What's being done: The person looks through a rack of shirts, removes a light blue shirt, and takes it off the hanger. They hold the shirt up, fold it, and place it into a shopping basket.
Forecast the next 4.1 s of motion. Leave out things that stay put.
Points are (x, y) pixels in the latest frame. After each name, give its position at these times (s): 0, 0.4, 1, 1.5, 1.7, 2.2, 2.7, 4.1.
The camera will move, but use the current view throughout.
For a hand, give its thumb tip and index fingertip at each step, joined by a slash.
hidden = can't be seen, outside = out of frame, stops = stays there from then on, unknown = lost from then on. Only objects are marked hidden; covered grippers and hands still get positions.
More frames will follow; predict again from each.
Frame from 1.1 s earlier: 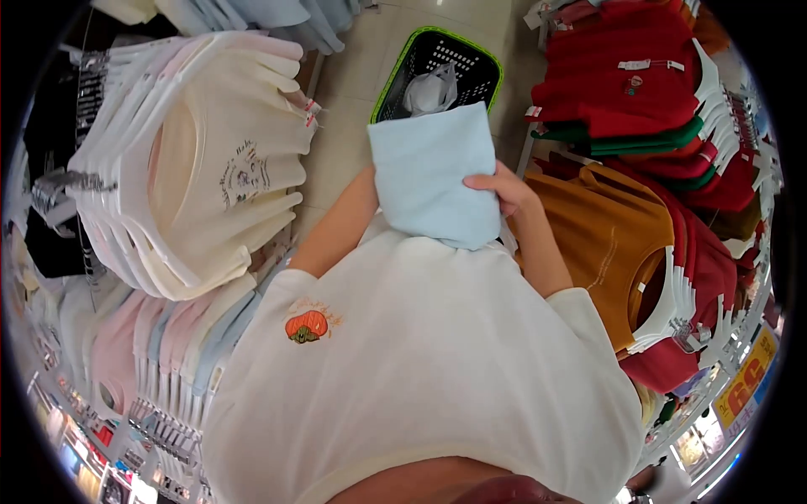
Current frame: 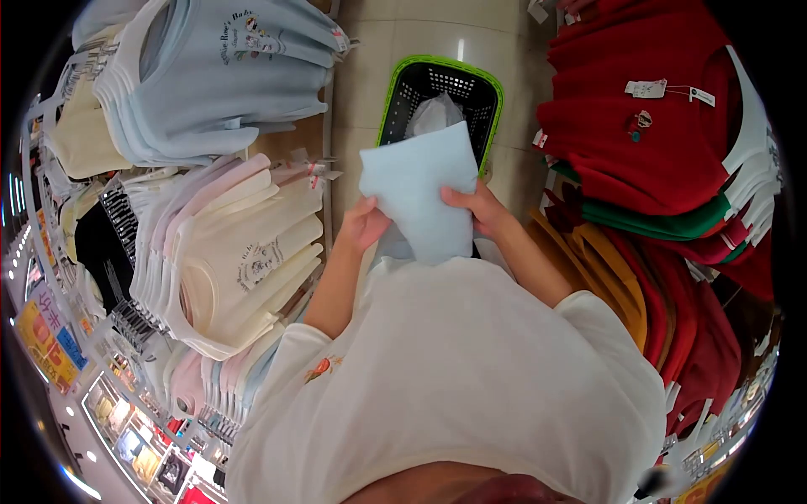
folded light blue shirt: (422, 192) (425, 187) (432, 142) (434, 129) (438, 131) (437, 128) (415, 142) (433, 143)
left hand: (376, 199)/(393, 172) (408, 169)/(417, 158) (412, 128)/(407, 123) (403, 134)/(403, 133) (407, 133)/(408, 133) (420, 125)/(408, 109) (424, 108)/(423, 100) (416, 112)/(410, 98)
right hand: (442, 192)/(432, 176) (434, 188)/(440, 172) (431, 139)/(432, 134) (440, 117)/(435, 119) (437, 129)/(445, 127) (426, 146)/(428, 126) (432, 157)/(430, 132) (440, 140)/(444, 134)

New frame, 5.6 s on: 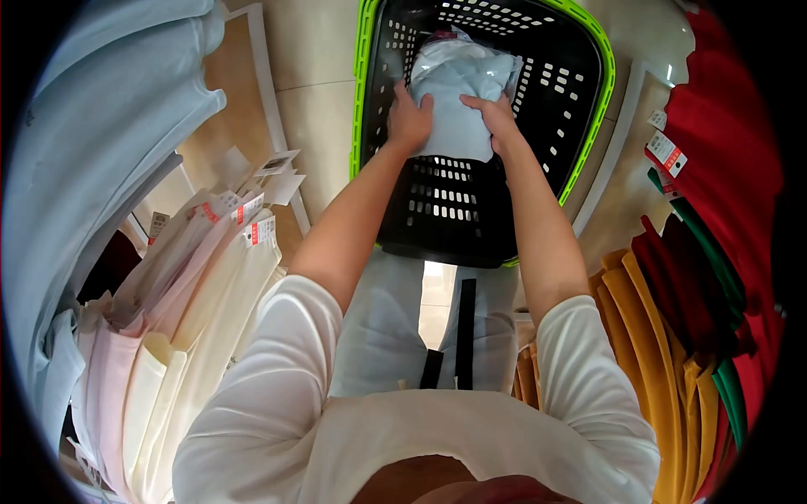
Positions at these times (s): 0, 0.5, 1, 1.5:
folded light blue shirt: (456, 111) (460, 100) (456, 95) (451, 91)
clear plastic bag: (459, 60) (459, 84) (467, 92) (469, 94)
left hand: (426, 96)/(407, 85) (429, 149)/(427, 151) (428, 163)/(426, 158) (432, 166)/(429, 163)
right hand: (463, 96)/(476, 87) (463, 94)/(474, 87) (457, 87)/(465, 78) (484, 62)/(477, 64)

